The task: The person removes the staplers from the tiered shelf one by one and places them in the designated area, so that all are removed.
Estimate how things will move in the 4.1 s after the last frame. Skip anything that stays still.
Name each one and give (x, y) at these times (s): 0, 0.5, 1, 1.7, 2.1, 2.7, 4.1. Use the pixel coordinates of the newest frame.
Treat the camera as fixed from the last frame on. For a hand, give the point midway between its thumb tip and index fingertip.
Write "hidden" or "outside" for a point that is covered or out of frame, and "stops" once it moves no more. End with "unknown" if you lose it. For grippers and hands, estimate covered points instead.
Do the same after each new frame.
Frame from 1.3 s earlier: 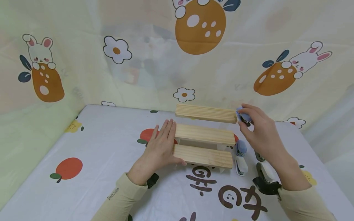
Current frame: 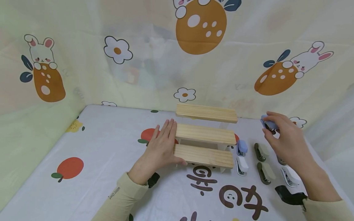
small blue stapler: (269, 124) (284, 130) (297, 138) (308, 148) (308, 151) (304, 158) hidden
right hand: (266, 125) (281, 131) (293, 137) (304, 146) (304, 151) (302, 157) unknown

